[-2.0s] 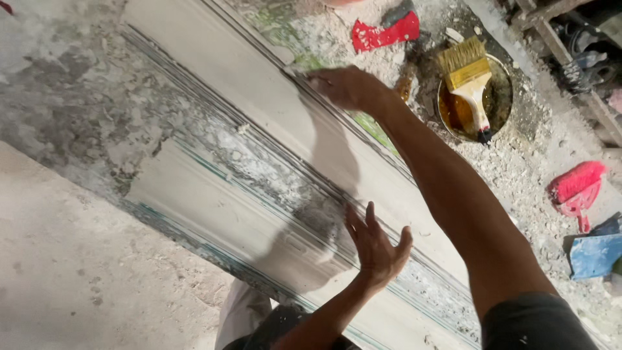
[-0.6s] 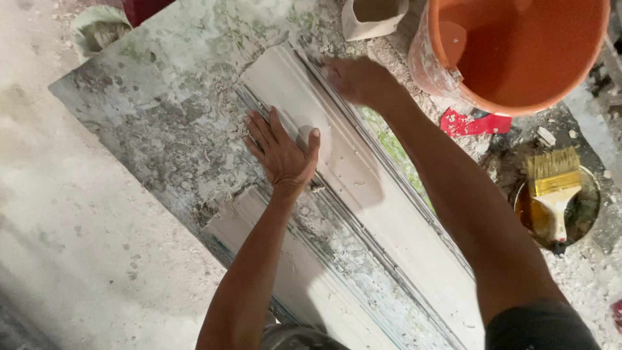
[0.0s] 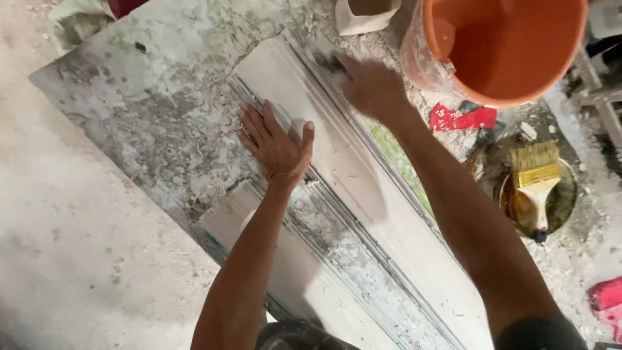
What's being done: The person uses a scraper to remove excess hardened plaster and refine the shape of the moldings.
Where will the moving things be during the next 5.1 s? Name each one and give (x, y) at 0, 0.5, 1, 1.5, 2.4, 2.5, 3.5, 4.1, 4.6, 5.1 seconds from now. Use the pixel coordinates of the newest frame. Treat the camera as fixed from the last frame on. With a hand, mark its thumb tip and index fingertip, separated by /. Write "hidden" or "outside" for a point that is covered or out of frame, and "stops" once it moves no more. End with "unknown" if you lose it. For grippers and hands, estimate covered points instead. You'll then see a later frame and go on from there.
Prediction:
metal putty scraper: (333, 64) (342, 69) (394, 144) (337, 88) (60, 5) (62, 22) (28, 34) (145, 223) (254, 274) (206, 220)
left hand: (313, 127)/(264, 103) (311, 123)/(262, 100) (313, 122)/(263, 100) (302, 142)/(277, 113) (44, 36)/(87, 49) (42, 36)/(85, 49) (20, 61)/(41, 66) outside outside (16, 268)/(11, 248)
right hand: (337, 80)/(336, 69) (355, 96)/(351, 82) (395, 164)/(389, 141) (329, 108)/(344, 90) (83, 51)/(75, 15) (94, 57)/(74, 22) (37, 70)/(45, 49) (136, 253)/(152, 241) (254, 294)/(259, 293) (214, 247)/(228, 231)

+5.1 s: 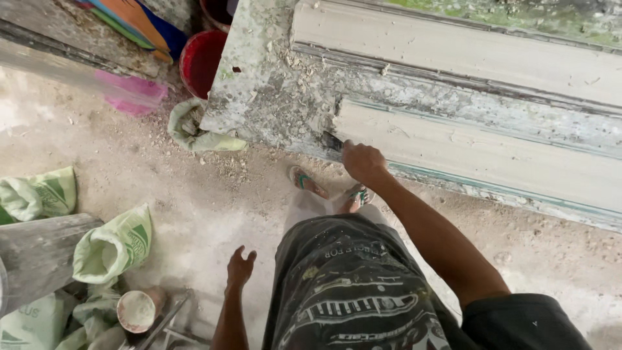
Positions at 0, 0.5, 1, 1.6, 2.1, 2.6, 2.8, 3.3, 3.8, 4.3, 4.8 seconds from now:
metal putty scraper: (336, 144) (349, 148) (360, 161) (347, 146) (425, 201) (348, 188) (334, 170) (372, 158) (441, 168) (519, 193) (555, 186)
left hand: (253, 247)/(242, 243) (252, 244)/(242, 243) (252, 241)/(244, 241) (254, 245)/(246, 245) (232, 150)/(228, 152) (294, 85)/(297, 69) (333, 123)/(348, 110) (334, 136)/(350, 130) (368, 112)/(378, 111) (447, 147)/(461, 128) (492, 155)/(507, 140)
right hand: (353, 156)/(355, 144) (367, 159)/(370, 158) (384, 170)/(369, 159) (363, 162)/(366, 161) (430, 211)/(435, 197) (345, 181)/(357, 190) (351, 162)/(348, 161) (372, 150)/(373, 158) (442, 161)/(455, 170) (525, 186)/(516, 186) (571, 175)/(560, 189)

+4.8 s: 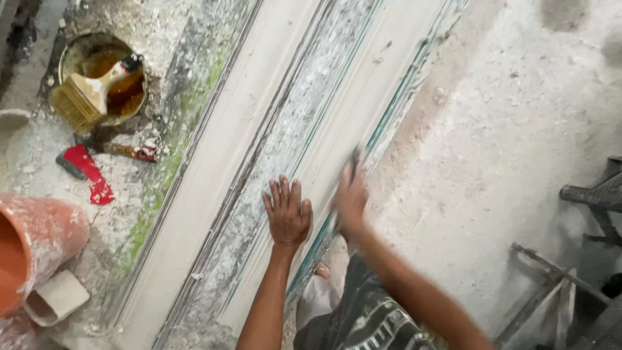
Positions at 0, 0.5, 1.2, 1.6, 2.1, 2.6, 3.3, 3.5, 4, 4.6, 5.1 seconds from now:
metal putty scraper: (353, 165) (435, 47) outside (444, 9) outside outside outside outside outside outside outside
left hand: (309, 198)/(298, 178) (313, 200)/(300, 177) (308, 204)/(294, 184) (382, 47)/(364, 23) (410, 32)/(397, 7) (400, 46)/(380, 28) outside outside outside outside outside
right hand: (344, 157)/(360, 152) (426, 41)/(424, 37) outside outside outside outside outside outside outside outside outside

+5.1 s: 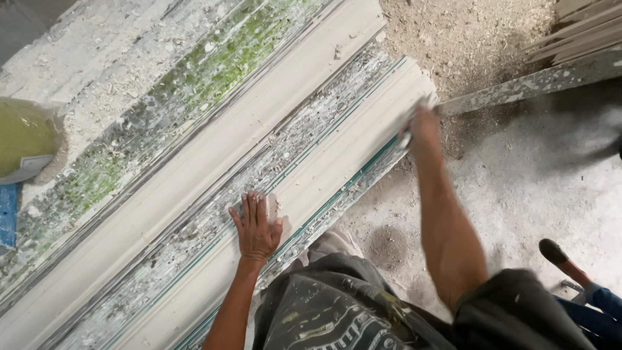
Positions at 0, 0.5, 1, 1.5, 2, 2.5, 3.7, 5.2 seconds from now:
metal putty scraper: (410, 131) (434, 113) (509, 84) (388, 153) (420, 114) (433, 93) (414, 127) (195, 339)
left hand: (280, 216)/(264, 193) (285, 214)/(268, 191) (285, 214)/(265, 192) (278, 238)/(256, 232) outside (385, 287)/(369, 290) (439, 300)/(431, 306) outside
right hand: (419, 108)/(410, 118) (436, 96)/(426, 104) (508, 58)/(498, 71) (401, 157)/(394, 148) (439, 115)/(419, 108) (453, 94)/(447, 86) (418, 131)/(420, 125) (194, 345)/(207, 328)

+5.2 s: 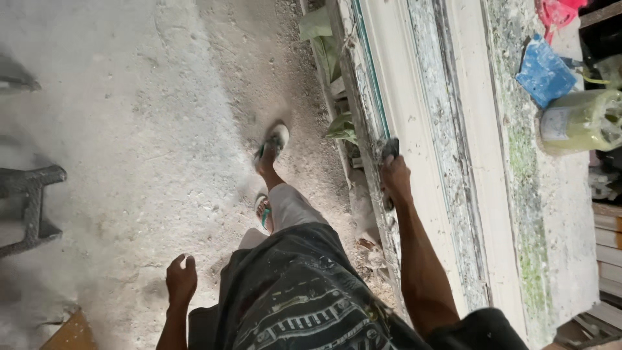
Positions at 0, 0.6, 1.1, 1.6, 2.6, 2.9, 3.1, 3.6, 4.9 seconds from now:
metal putty scraper: (391, 156) (392, 139) (379, 107) (365, 66) (357, 44) (359, 37) (359, 35) (349, 7) outside
left hand: (188, 258)/(183, 257) (170, 141)/(162, 144) (191, 126)/(184, 130) (178, 121)/(173, 127) (172, 119)/(167, 127) (179, 132)/(174, 141) (179, 127)/(174, 135) (170, 107)/(167, 117) outside
right hand: (391, 156)/(388, 167) (388, 141)/(389, 134) (371, 119)/(373, 109) (357, 79)/(361, 68) (349, 48)/(355, 39) (350, 45)/(355, 41) (349, 42)/(356, 38) (341, 7)/(347, 4) outside

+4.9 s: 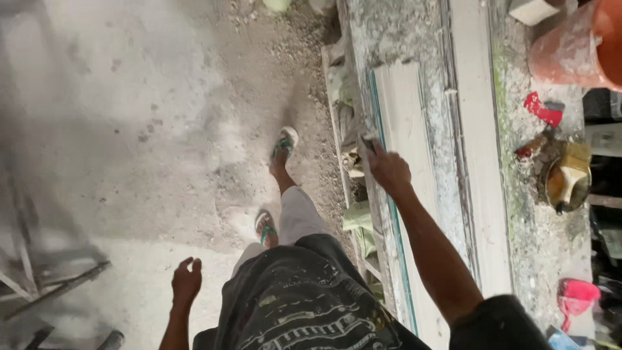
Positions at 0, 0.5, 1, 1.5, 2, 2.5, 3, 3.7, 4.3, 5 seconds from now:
metal putty scraper: (371, 147) (383, 5) outside outside outside outside (326, 14) (284, 70) (267, 104) (360, 97)
left hand: (196, 257)/(191, 257) (178, 142)/(172, 146) (176, 67)/(172, 77) outside outside outside outside outside outside outside
right hand: (369, 152)/(375, 140) (380, 23)/(384, 12) outside outside outside outside (315, 12)/(313, 30) (284, 72)/(281, 86) (249, 100)/(259, 115) (352, 99)/(352, 102)

